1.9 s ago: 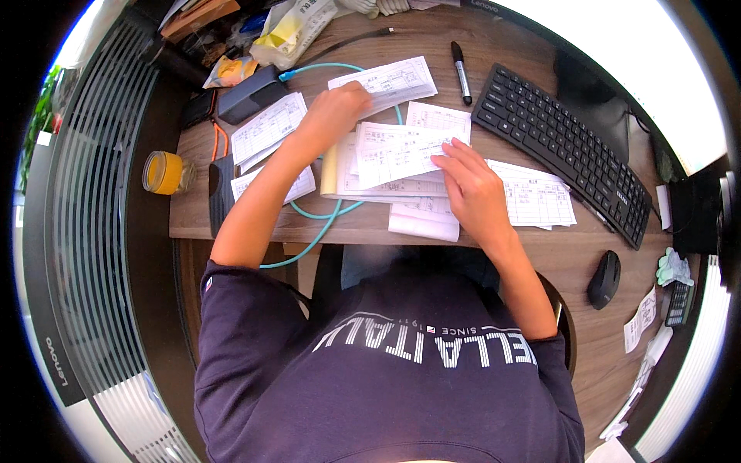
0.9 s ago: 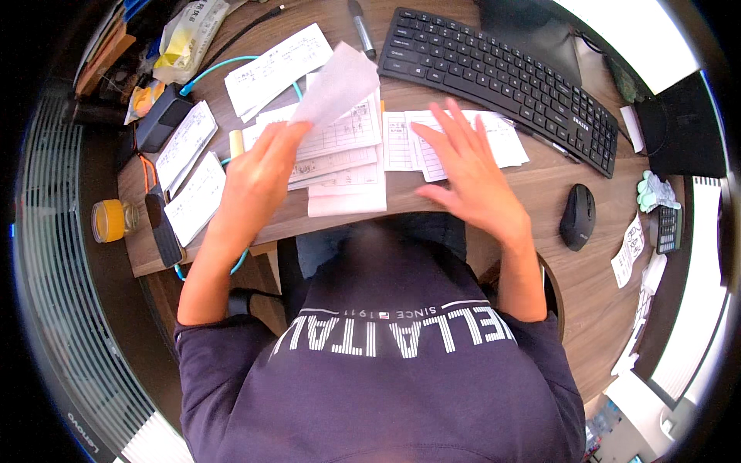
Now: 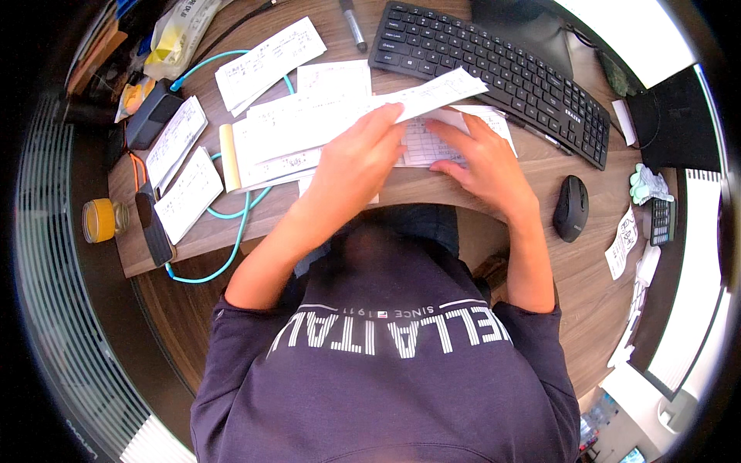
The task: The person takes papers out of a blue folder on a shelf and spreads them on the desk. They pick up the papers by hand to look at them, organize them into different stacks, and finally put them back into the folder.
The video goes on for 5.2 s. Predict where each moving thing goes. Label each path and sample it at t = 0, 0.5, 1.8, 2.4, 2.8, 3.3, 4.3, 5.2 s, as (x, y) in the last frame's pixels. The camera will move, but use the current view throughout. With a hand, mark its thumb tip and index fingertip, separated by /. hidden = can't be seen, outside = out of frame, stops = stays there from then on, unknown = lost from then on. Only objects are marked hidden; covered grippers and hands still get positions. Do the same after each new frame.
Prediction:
white handwritten paper slips: (428, 96) (430, 98) (386, 123) (363, 148) (363, 169) (324, 166) (227, 206) (225, 221)
left hand: (395, 150)/(401, 122) (413, 161)/(417, 134) (324, 169)/(339, 153) (331, 187)/(344, 152) (342, 192)/(313, 158) (308, 176)/(295, 166) (160, 236)/(156, 229) (194, 204)/(188, 187)
right hand: (437, 164)/(434, 124) (441, 161)/(440, 129) (463, 98)/(418, 120) (420, 144)/(408, 136) (426, 142)/(420, 137) (392, 154)/(386, 142) (263, 159)/(255, 157) (224, 176)/(218, 174)

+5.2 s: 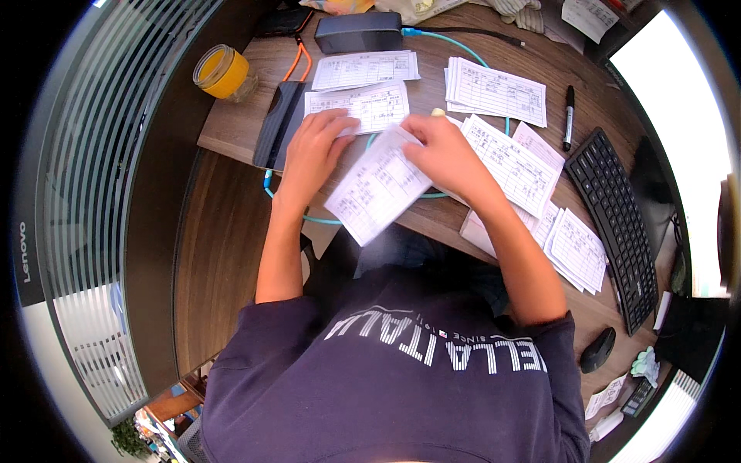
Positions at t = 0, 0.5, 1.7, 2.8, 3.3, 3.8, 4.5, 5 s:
white handwritten paper slips: (380, 185) (377, 143) (364, 143) stops
bunch of white handwritten forms: (499, 91) (499, 91) (498, 93) (550, 108) (545, 108) (521, 88) (517, 95) (542, 158)
left hand: (344, 140)/(352, 121) (365, 173)/(375, 162) (477, 113)/(467, 92) (443, 90)/(441, 67) (450, 95)/(449, 73) (451, 97)/(444, 75) (462, 87)/(460, 76) (483, 141)/(475, 143)
right hand: (408, 147)/(398, 139) (471, 78)/(472, 61) (533, 106)/(546, 92) (586, 133)/(580, 124) (581, 133)/(575, 124) (556, 104)/(550, 101) (547, 109)/(545, 105) (572, 166)/(573, 161)

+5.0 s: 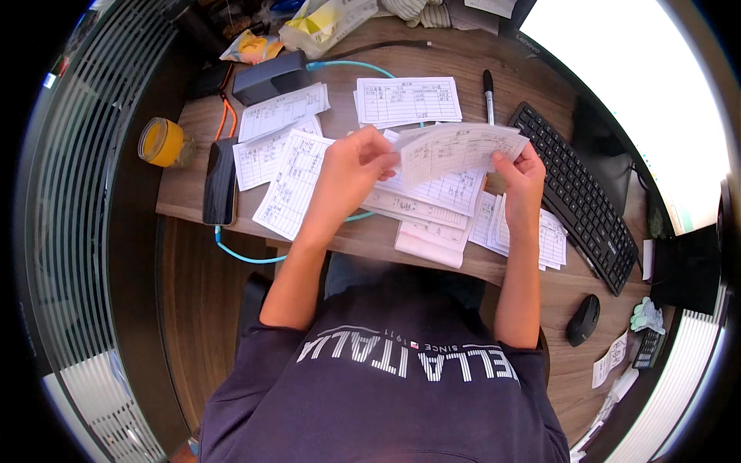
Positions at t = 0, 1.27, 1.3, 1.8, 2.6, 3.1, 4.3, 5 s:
bunch of white handwritten forms: (460, 152) (511, 162) (508, 166) (571, 155) (532, 248) (548, 215) (508, 301) (519, 304)
white handwritten slip: hidden hidden hidden (547, 238) (547, 238) (547, 238) (547, 238) (562, 233)
left hand: (395, 154)/(388, 157) (434, 149)/(436, 135) (441, 150)/(443, 137) (573, 358)/(584, 316) (477, 272)/(490, 244) (404, 154)/(411, 117) (502, 257)/(519, 244) (490, 251)/(505, 238)
right hand: (497, 149)/(497, 144) (545, 183)/(543, 170) (546, 187)/(545, 173) (601, 174)/(604, 158) (555, 261)/(554, 243) (570, 244)/(569, 225) (536, 288)/(532, 283) (549, 288)/(542, 276)

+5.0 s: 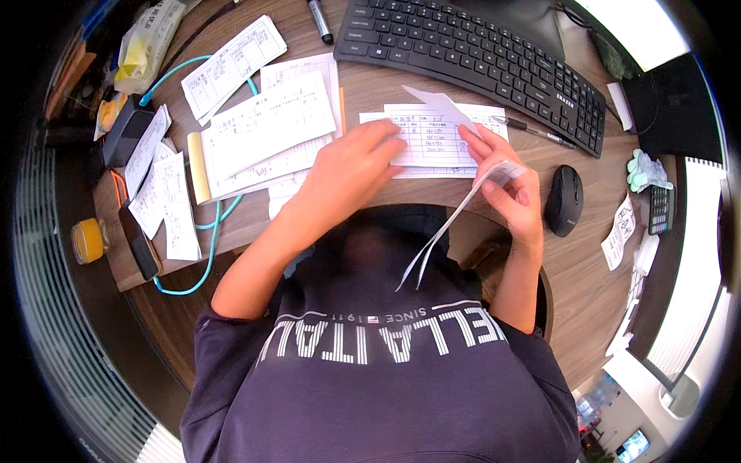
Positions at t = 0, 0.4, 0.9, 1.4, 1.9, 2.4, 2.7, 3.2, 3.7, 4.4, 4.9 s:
bunch of white handwritten forms: (452, 218) (453, 220) (459, 215) (386, 215) (285, 145) (275, 115) (274, 90) (273, 74) (258, 75) (266, 121) (108, 215)
white form with handwritten numbers: (431, 140) (436, 143) (431, 150) (348, 221) hidden hidden hidden hidden hidden hidden hidden
left hand: (393, 167)/(402, 145) (388, 159)/(399, 150) (384, 160)/(372, 161) (308, 261)/(306, 263) (243, 135)/(230, 107) (224, 134)/(217, 131) (193, 126)/(205, 116) (205, 116)/(218, 97) (228, 121)/(232, 105) (235, 139)/(227, 131) (122, 226)/(117, 220)
right hand: (482, 184)/(471, 170) (487, 187)/(475, 175) (490, 183)/(475, 144) (419, 165)/(403, 143) (305, 112)/(298, 102) (327, 77)/(324, 66) (330, 59)/(332, 45) (329, 41)/(326, 35) (316, 46)/(316, 39) (313, 97)/(310, 80) (211, 155)/(193, 140)

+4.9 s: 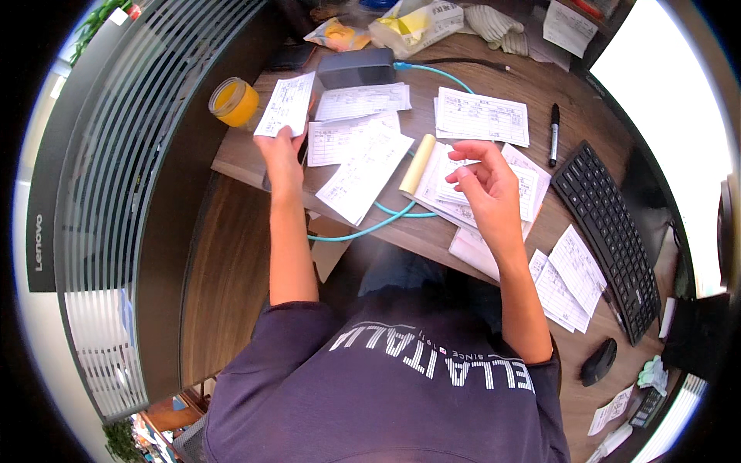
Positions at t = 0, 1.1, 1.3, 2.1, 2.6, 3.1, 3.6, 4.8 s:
white paper forms with tables: (483, 117) (483, 117) (483, 117) (492, 117) (496, 118) (493, 115) (506, 87) (505, 104)
left hand: (284, 126)/(280, 115) (453, 136)/(445, 80) (454, 134)/(449, 80) (458, 135)/(454, 92) (463, 136)/(459, 101) (462, 126)/(462, 115) (450, 104)/(466, 97) (484, 142)/(485, 118)
right hand: (459, 173)/(454, 149) (490, 214)/(495, 184) (494, 212)/(497, 179) (493, 210)/(499, 178) (495, 207)/(498, 176) (504, 200)/(498, 181) (501, 187)/(505, 189) (489, 200)/(498, 190)

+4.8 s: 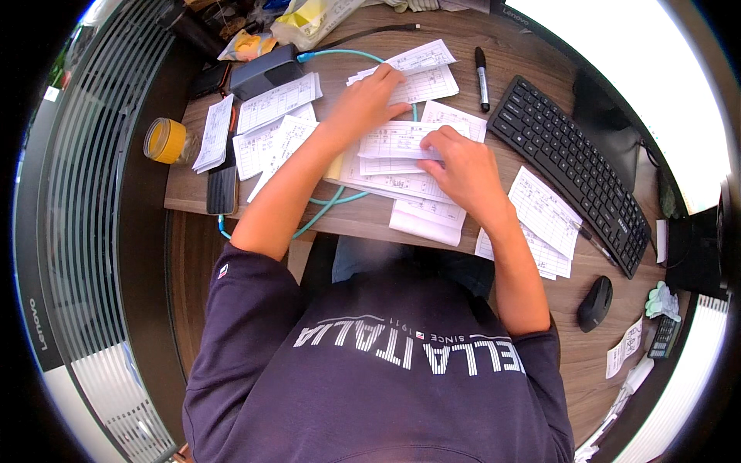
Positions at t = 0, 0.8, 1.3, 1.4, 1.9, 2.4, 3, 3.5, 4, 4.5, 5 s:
white paper forms with tables: (415, 61) (415, 62) (401, 35) (387, 25) (423, 66) (427, 117) (421, 115) (375, 62) (378, 37) (437, 142) (439, 158)
left hand: (406, 107)/(402, 82) (406, 103)/(399, 86) (379, 62)/(368, 58) (365, 42)/(353, 37) (368, 100)/(403, 78) (393, 156)/(398, 141) (389, 149)/(386, 142) (346, 81)/(338, 78) (343, 75)/(338, 66) (396, 188)/(404, 151) (398, 197)/(420, 187)
right hand: (422, 165)/(429, 151) (422, 167)/(429, 152) (421, 164)/(428, 153) (424, 164)/(429, 152) (429, 161)/(431, 153) (431, 158)/(434, 153) (443, 166)/(441, 150) (436, 183)/(430, 169) (438, 182)/(431, 167) (496, 154)/(472, 151) (499, 153)/(483, 148)

